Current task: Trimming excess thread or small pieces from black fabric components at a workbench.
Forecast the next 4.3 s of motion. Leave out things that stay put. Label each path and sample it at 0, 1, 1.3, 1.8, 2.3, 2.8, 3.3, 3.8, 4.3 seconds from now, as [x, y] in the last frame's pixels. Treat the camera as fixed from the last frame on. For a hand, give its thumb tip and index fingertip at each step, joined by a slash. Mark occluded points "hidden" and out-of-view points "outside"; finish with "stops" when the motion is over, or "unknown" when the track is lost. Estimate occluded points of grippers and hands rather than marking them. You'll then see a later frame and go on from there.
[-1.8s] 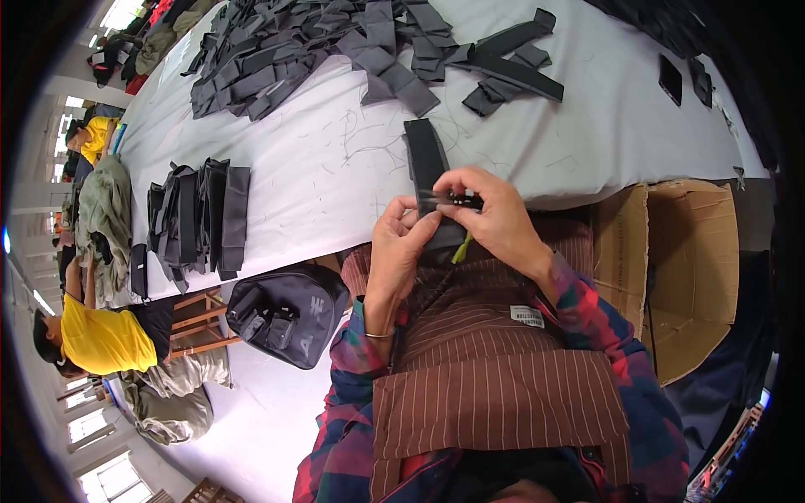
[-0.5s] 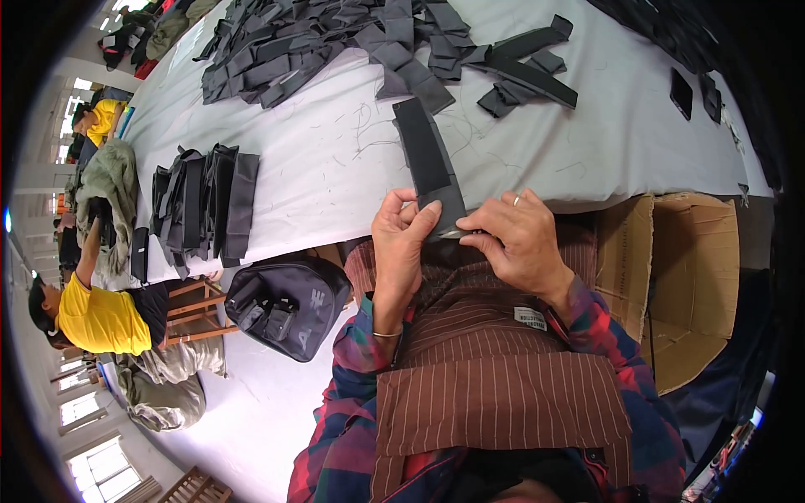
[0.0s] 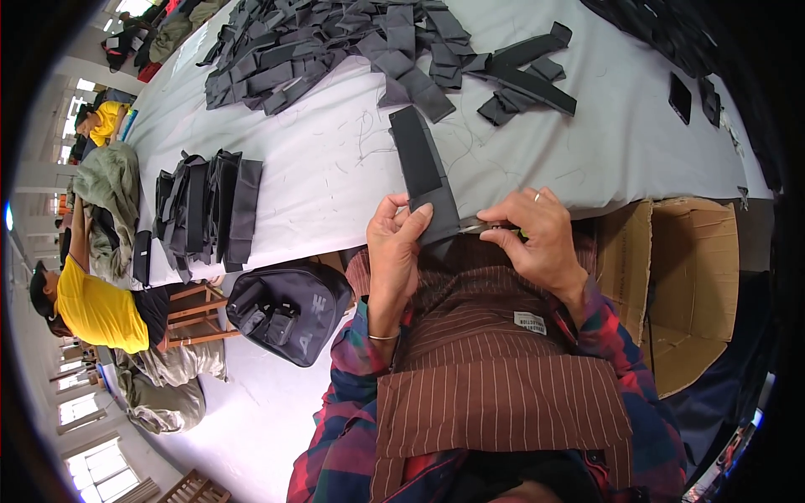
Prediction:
black fabric strap: [425, 176] [425, 195] [440, 247] [423, 281] [426, 281] [429, 284] [434, 285] [430, 279] [434, 266]
thread snips with green ribbon: [488, 226] [482, 237] [490, 227] [453, 183] [459, 221] [451, 222] [435, 217] [450, 222] [445, 188]
left hand: [425, 205]/[416, 194] [429, 211]/[434, 185] [448, 255]/[436, 222] [401, 224]/[414, 206] [405, 228]/[419, 212] [408, 230]/[424, 219] [418, 228]/[434, 222] [404, 221]/[415, 203] [394, 213]/[427, 204]
right hand: [485, 234]/[490, 219] [479, 233]/[462, 220] [472, 225]/[465, 218] [448, 197]/[437, 170] [456, 225]/[450, 210] [457, 222]/[453, 212] [449, 218]/[436, 208] [445, 233]/[435, 215] [429, 199]/[431, 194]

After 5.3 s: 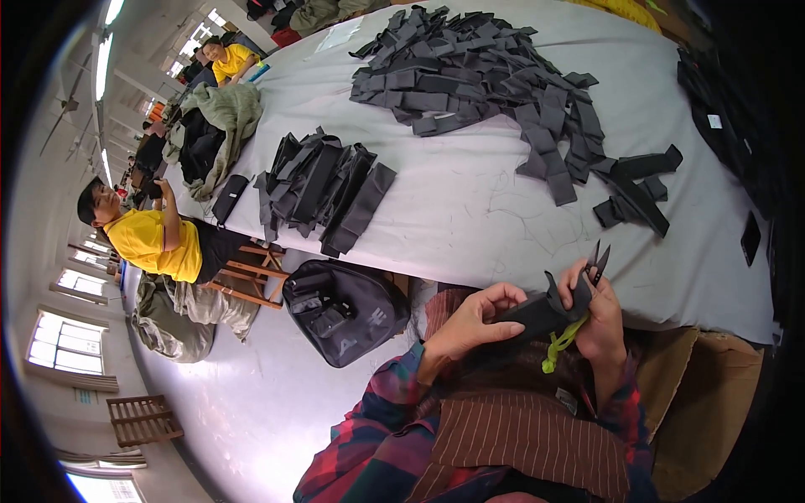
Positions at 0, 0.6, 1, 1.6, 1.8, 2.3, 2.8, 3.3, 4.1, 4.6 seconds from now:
black fabric strap: [535, 317] [523, 320] [516, 289] [534, 249] [524, 249] [523, 256] [510, 261] [513, 270] [504, 255] [501, 256]
thread snips with green ribbon: [596, 267] [573, 301] [568, 307] [572, 302] [558, 310] [558, 311] [562, 296] [559, 300] [562, 290] [564, 292]
left hand: [520, 338]/[527, 304] [504, 337]/[534, 303] [500, 320]/[540, 296] [533, 267]/[519, 238] [537, 266]/[522, 238] [531, 268]/[522, 238] [505, 254]/[497, 251] [505, 259]/[499, 255] [518, 277]/[500, 239] [519, 282]/[502, 243]
right hand: [583, 273]/[577, 286] [554, 315]/[551, 299] [554, 318]/[544, 302] [555, 303]/[554, 292] [550, 312]/[548, 295] [551, 311]/[549, 295] [552, 298]/[551, 282] [551, 297]/[550, 281] [555, 292]/[559, 277] [554, 292]/[559, 280]

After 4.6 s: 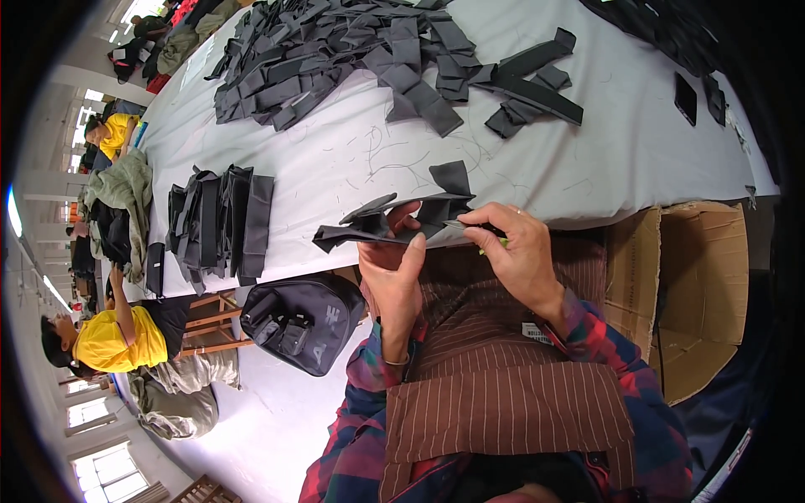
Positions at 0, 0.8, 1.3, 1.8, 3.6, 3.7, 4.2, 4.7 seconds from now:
black fabric strap: [392, 219] [407, 230] [408, 215] [440, 242] [424, 264] stops
thread snips with green ribbon: [478, 228] [442, 225] [472, 213] [451, 182] [460, 215] [460, 216] [467, 206] [477, 199]
left hand: [423, 238]/[389, 204] [441, 248]/[413, 221] [410, 222]/[384, 203] [441, 240]/[417, 196] [430, 264]/[429, 217] [430, 266]/[430, 218] [426, 268]/[434, 224] [429, 268]/[439, 228]
right hand: [467, 233]/[468, 218] [454, 233]/[454, 224] [470, 216]/[469, 208] [459, 192]/[455, 175] [475, 214]/[459, 204] [476, 212]/[455, 205] [483, 215]/[445, 210] [491, 215]/[459, 203]

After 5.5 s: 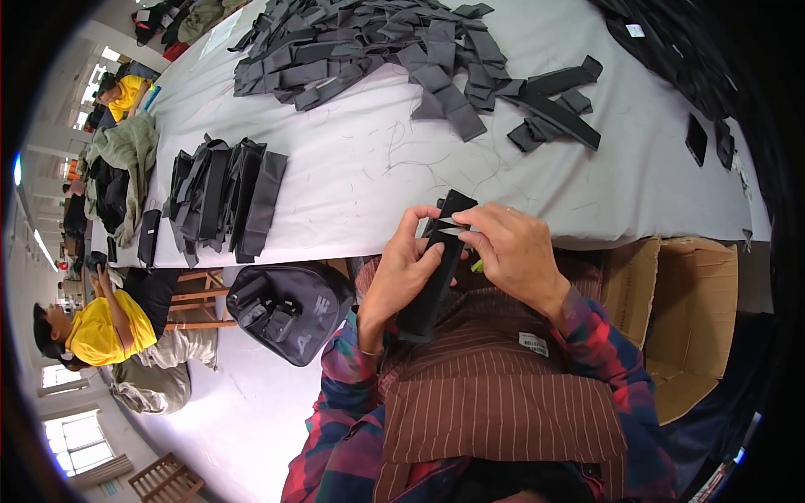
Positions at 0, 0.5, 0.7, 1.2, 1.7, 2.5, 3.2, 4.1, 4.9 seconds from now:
black fabric strap: [439, 265] [440, 244] [436, 258] [428, 244] [427, 244] [430, 244] [440, 239] [432, 248] [436, 250]
thread snips with green ribbon: [462, 228] [453, 232] [469, 222] [475, 244] [464, 247] [481, 239] [446, 242] [476, 243] [490, 226]
left hand: [443, 245]/[437, 216] [435, 249]/[440, 217] [435, 243]/[437, 220] [412, 227]/[418, 237] [411, 226]/[417, 236] [425, 229]/[414, 217] [456, 254]/[444, 218] [431, 258]/[431, 219] [419, 251]/[429, 217]
right hand: [467, 236]/[466, 221] [461, 235]/[466, 230] [477, 227]/[478, 218] [463, 258]/[461, 232] [469, 253]/[462, 238] [480, 241]/[475, 229] [460, 244]/[459, 235] [478, 244]/[478, 234] [474, 231]/[473, 209]

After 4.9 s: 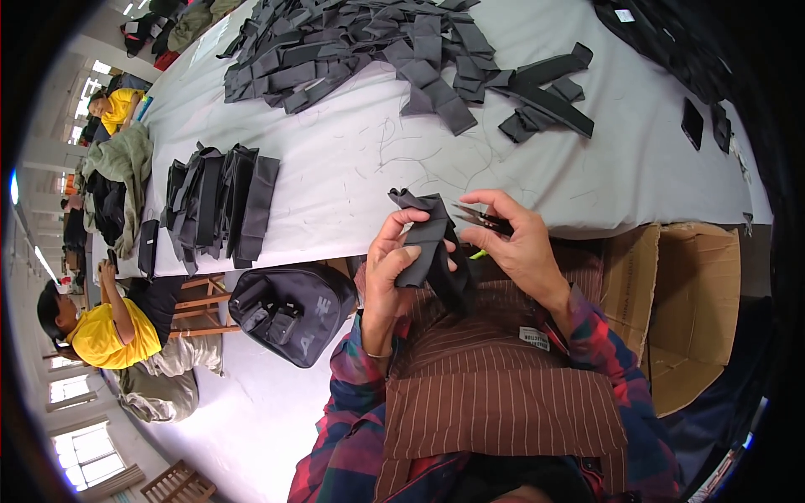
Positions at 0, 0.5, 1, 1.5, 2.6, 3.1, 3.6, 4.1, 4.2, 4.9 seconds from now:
black fabric strap: [431, 246] [429, 238] [462, 235] [447, 243] [452, 249] [451, 250] [439, 249] stops
thread snips with green ribbon: [484, 220] [529, 197] [499, 197] [475, 249] [467, 224] [476, 225] [484, 217] [481, 230] stops
left hand: [413, 249]/[422, 213] [411, 246]/[408, 196] [462, 251]/[455, 209] [433, 224]/[446, 221] [438, 230]/[446, 236] [436, 230]/[446, 239] [427, 228]/[437, 237] unknown
right hand: [468, 226]/[466, 203] [530, 202]/[531, 189] [466, 199]/[475, 194] [471, 249]/[454, 232] [479, 225]/[465, 204] [483, 224]/[471, 209] [493, 222]/[484, 207] [496, 236]/[488, 221] stops

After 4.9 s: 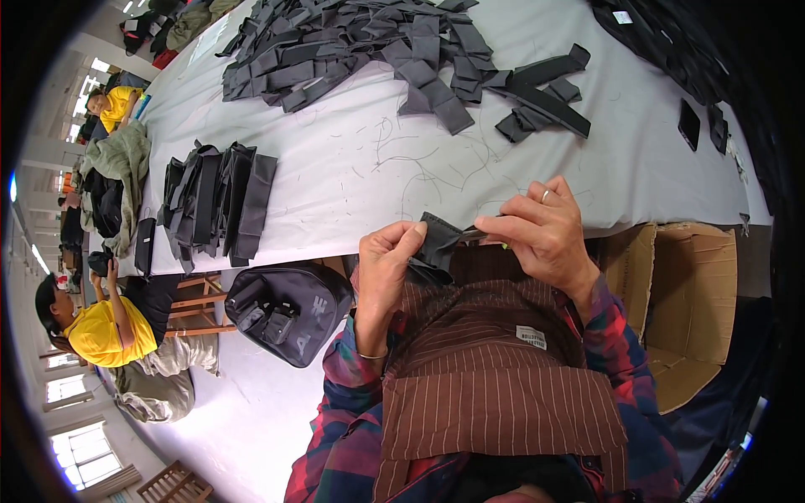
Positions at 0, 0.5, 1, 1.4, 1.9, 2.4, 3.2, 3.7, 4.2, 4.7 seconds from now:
black fabric strap: [435, 248] [436, 249] [437, 249] [442, 225] [433, 214] [438, 218] [440, 218] [440, 212] [446, 211] [451, 213]
thread snips with green ribbon: [478, 231] [476, 232] [473, 235] [512, 227] [474, 243] [459, 249] [462, 264] [482, 222] [481, 216] [459, 224]
right hand: [493, 236]/[484, 223] [493, 236]/[482, 224] [490, 236]/[481, 227] [505, 236]/[496, 222] [470, 252]/[470, 239] [460, 259]/[466, 245] [465, 260]/[456, 251] [477, 231]/[481, 217] [473, 223]/[479, 210] [461, 229]/[465, 216]

